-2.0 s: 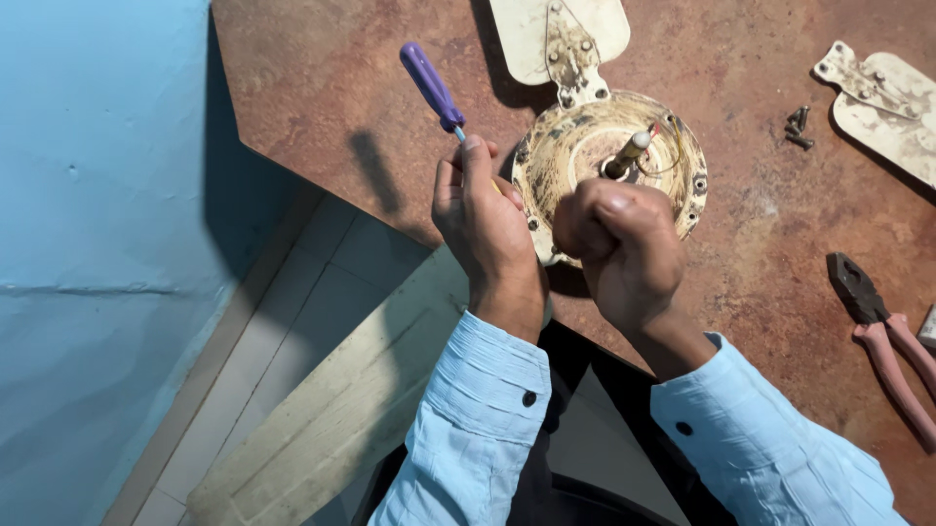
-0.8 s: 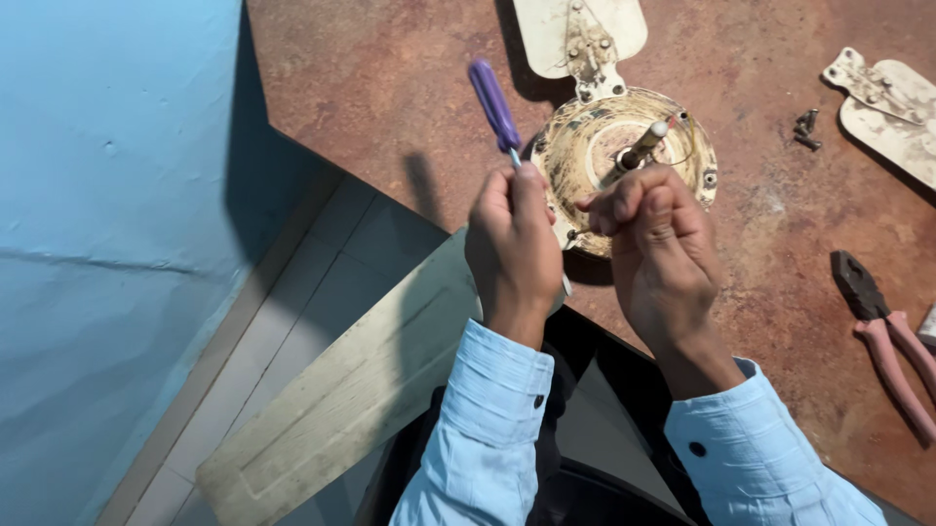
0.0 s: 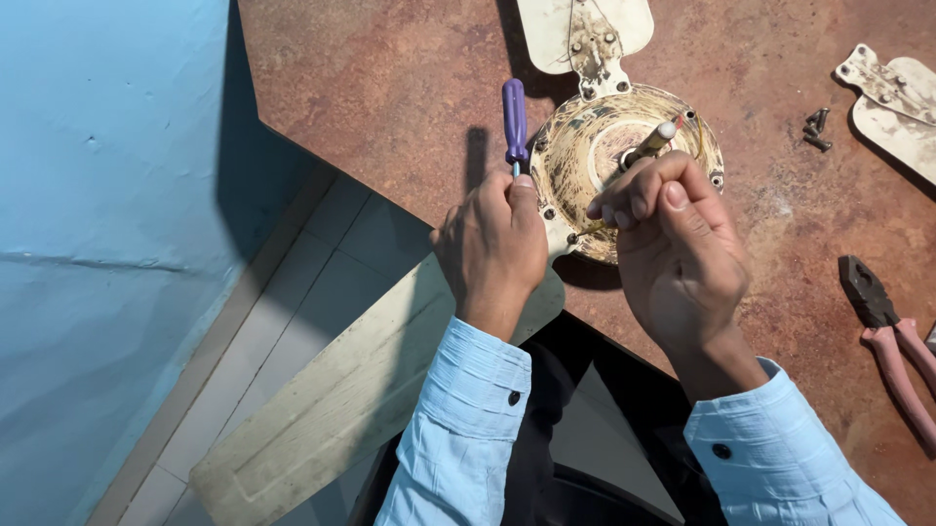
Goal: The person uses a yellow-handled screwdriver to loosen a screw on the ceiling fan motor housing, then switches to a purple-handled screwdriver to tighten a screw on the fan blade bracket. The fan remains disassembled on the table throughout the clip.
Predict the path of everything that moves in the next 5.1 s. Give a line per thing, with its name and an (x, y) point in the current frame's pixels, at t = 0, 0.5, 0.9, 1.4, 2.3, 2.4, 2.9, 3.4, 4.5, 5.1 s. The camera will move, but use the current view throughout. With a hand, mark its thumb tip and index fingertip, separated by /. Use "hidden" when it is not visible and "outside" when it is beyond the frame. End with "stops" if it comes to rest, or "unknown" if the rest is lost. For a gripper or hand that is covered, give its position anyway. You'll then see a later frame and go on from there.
purple-handled screwdriver: (516, 150) (518, 146) (521, 146) (524, 146) (525, 146) (527, 149) (534, 150) (540, 156) (648, 139) (710, 149)
yellow-handled screwdriver: (600, 226) (600, 227) (598, 225) (591, 228) (615, 221) (617, 221) (631, 217) hidden (826, 227) (826, 227)
left hand: (524, 174)/(524, 193) (526, 175)/(528, 202) (529, 175)/(530, 198) (532, 176)/(531, 196) (534, 181)/(535, 204) (536, 178)/(537, 200) (539, 187)/(536, 204) (539, 188)/(537, 207) (613, 189)/(604, 168) (534, 156)/(528, 152)
right hand: (675, 189)/(651, 217) (664, 191)/(638, 218) (663, 181)/(624, 216) (661, 189)/(625, 227) (638, 189)/(650, 241) (639, 188)/(656, 235) (657, 178)/(634, 231) (761, 168)/(761, 177) (790, 138)/(778, 128) (718, 148)/(775, 92)

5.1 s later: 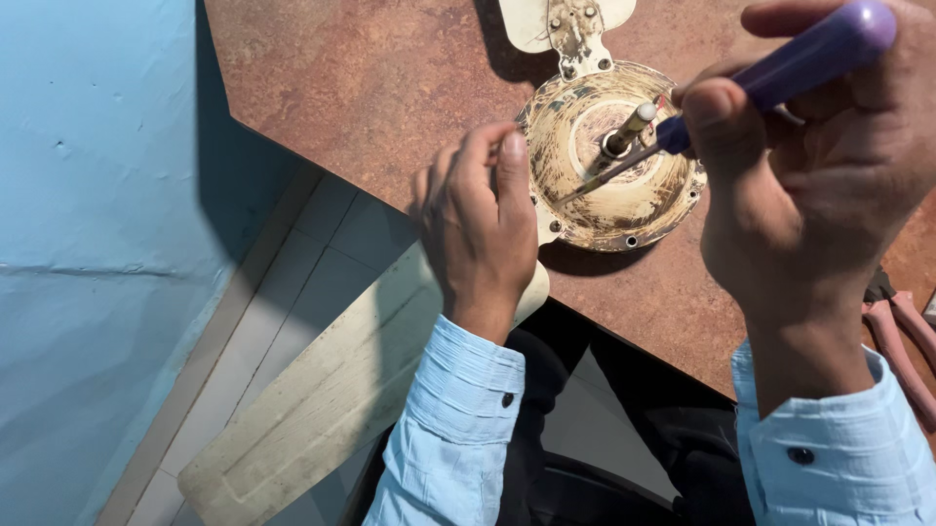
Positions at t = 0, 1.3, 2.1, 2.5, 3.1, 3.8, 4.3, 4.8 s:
purple-handled screwdriver: (695, 126) (665, 152) (663, 163) (661, 164) (664, 166) (670, 176) (655, 171) (650, 172)
left hand: (514, 142)/(510, 137) (536, 212)/(500, 170) (541, 215)/(499, 167) (551, 235)/(501, 168) (542, 232)/(501, 173) (531, 215)/(497, 165) stops
right hand: (702, 125)/(763, 60) (634, 172)/(737, 99) (748, 121)/(692, 144) (751, 139)/(692, 144) (731, 131)/(685, 154) (751, 135)/(703, 192) (744, 135)/(697, 183) (730, 131)/(675, 186)

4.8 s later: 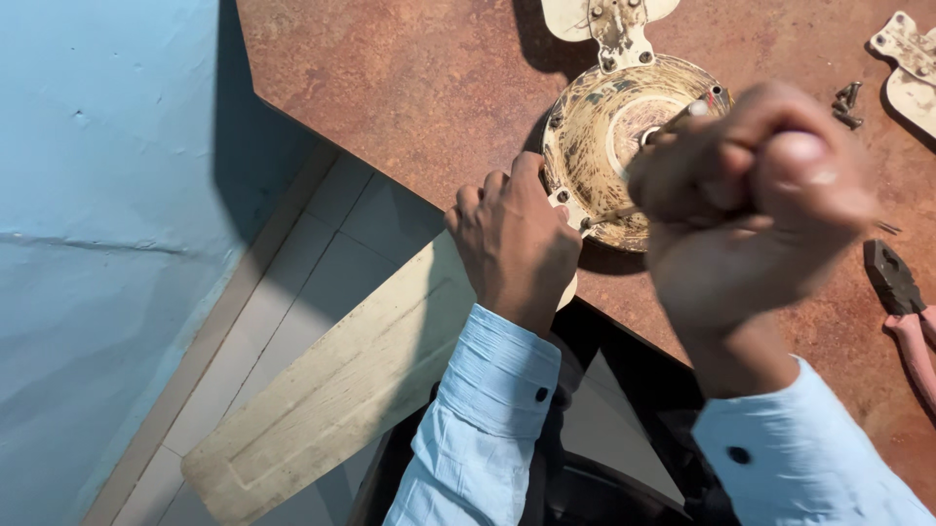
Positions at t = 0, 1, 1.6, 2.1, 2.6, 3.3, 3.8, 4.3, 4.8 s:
purple-handled screwdriver: (709, 181) (746, 190) (724, 186) (721, 190) (730, 169) (714, 185) (702, 177) (734, 197) (718, 211)
right hand: (809, 144)/(732, 197) (895, 158)/(812, 215) (893, 130)/(767, 221) (855, 114)/(767, 206) (915, 105)/(786, 193) (838, 129)/(760, 205) (823, 123)/(745, 167) (923, 157)/(779, 222) (802, 159)/(727, 237)

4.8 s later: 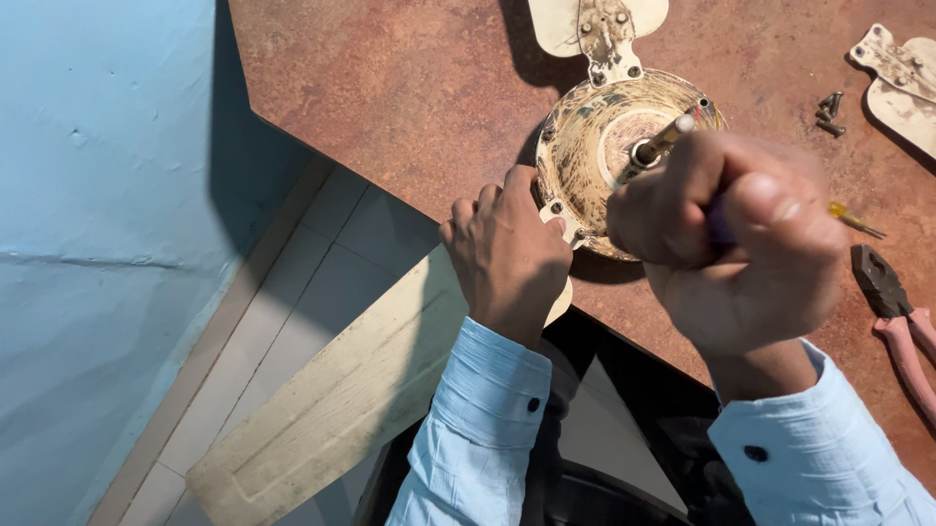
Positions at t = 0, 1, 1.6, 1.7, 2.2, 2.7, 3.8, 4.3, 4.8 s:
purple-handled screwdriver: (702, 222) (721, 212) (687, 211) (719, 211) (684, 226) (719, 197) (726, 202) (708, 207) (717, 197)
right hand: (776, 173)/(713, 246) (774, 164)/(741, 209) (788, 187)/(697, 219) (827, 170)/(720, 218) (738, 197)/(701, 215) (818, 178)/(745, 240) (839, 138)/(725, 225) (825, 160)/(757, 204) (852, 145)/(769, 208)

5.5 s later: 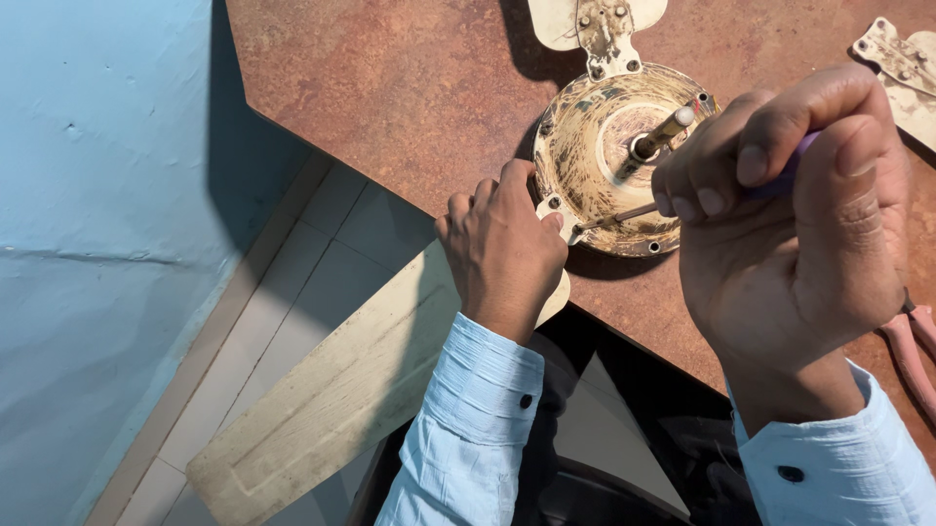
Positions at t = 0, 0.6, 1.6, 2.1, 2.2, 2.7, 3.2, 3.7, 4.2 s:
purple-handled screwdriver: (714, 190) (711, 187) (693, 179) (706, 171) (706, 172) (703, 172) (699, 169) (696, 165) (712, 203)
right hand: (851, 148)/(768, 201) (851, 142)/(764, 202) (823, 110)/(732, 176) (855, 118)/(754, 171) (852, 119)/(757, 169) (840, 118)/(753, 160) (811, 116)/(743, 143) (842, 105)/(738, 152) (848, 146)/(769, 197)

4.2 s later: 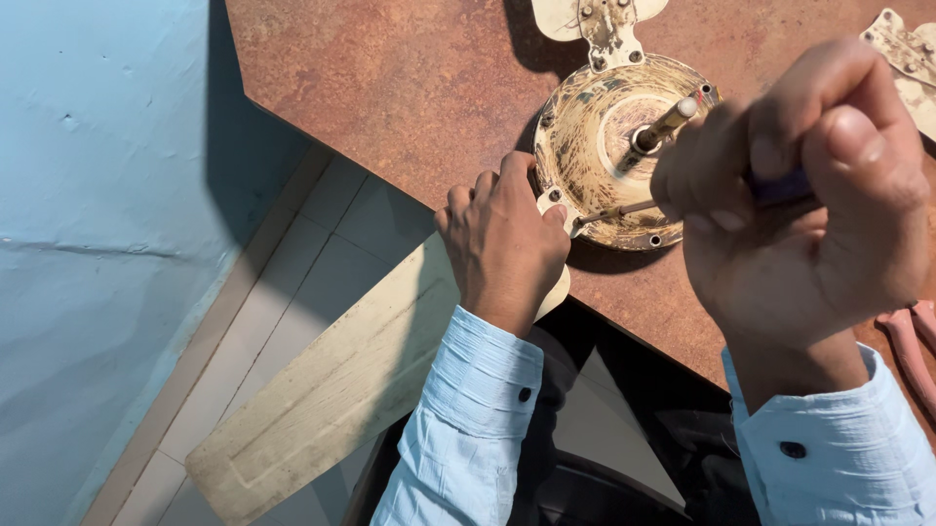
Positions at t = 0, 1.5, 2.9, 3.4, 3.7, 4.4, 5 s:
purple-handled screwdriver: (717, 194) (718, 152) (712, 158) stops
right hand: (859, 134)/(775, 188) (860, 108)/(770, 134) (870, 107)/(774, 140) (857, 116)/(768, 147) (863, 119)/(772, 150) (867, 114)/(770, 149) (860, 117)/(761, 157)

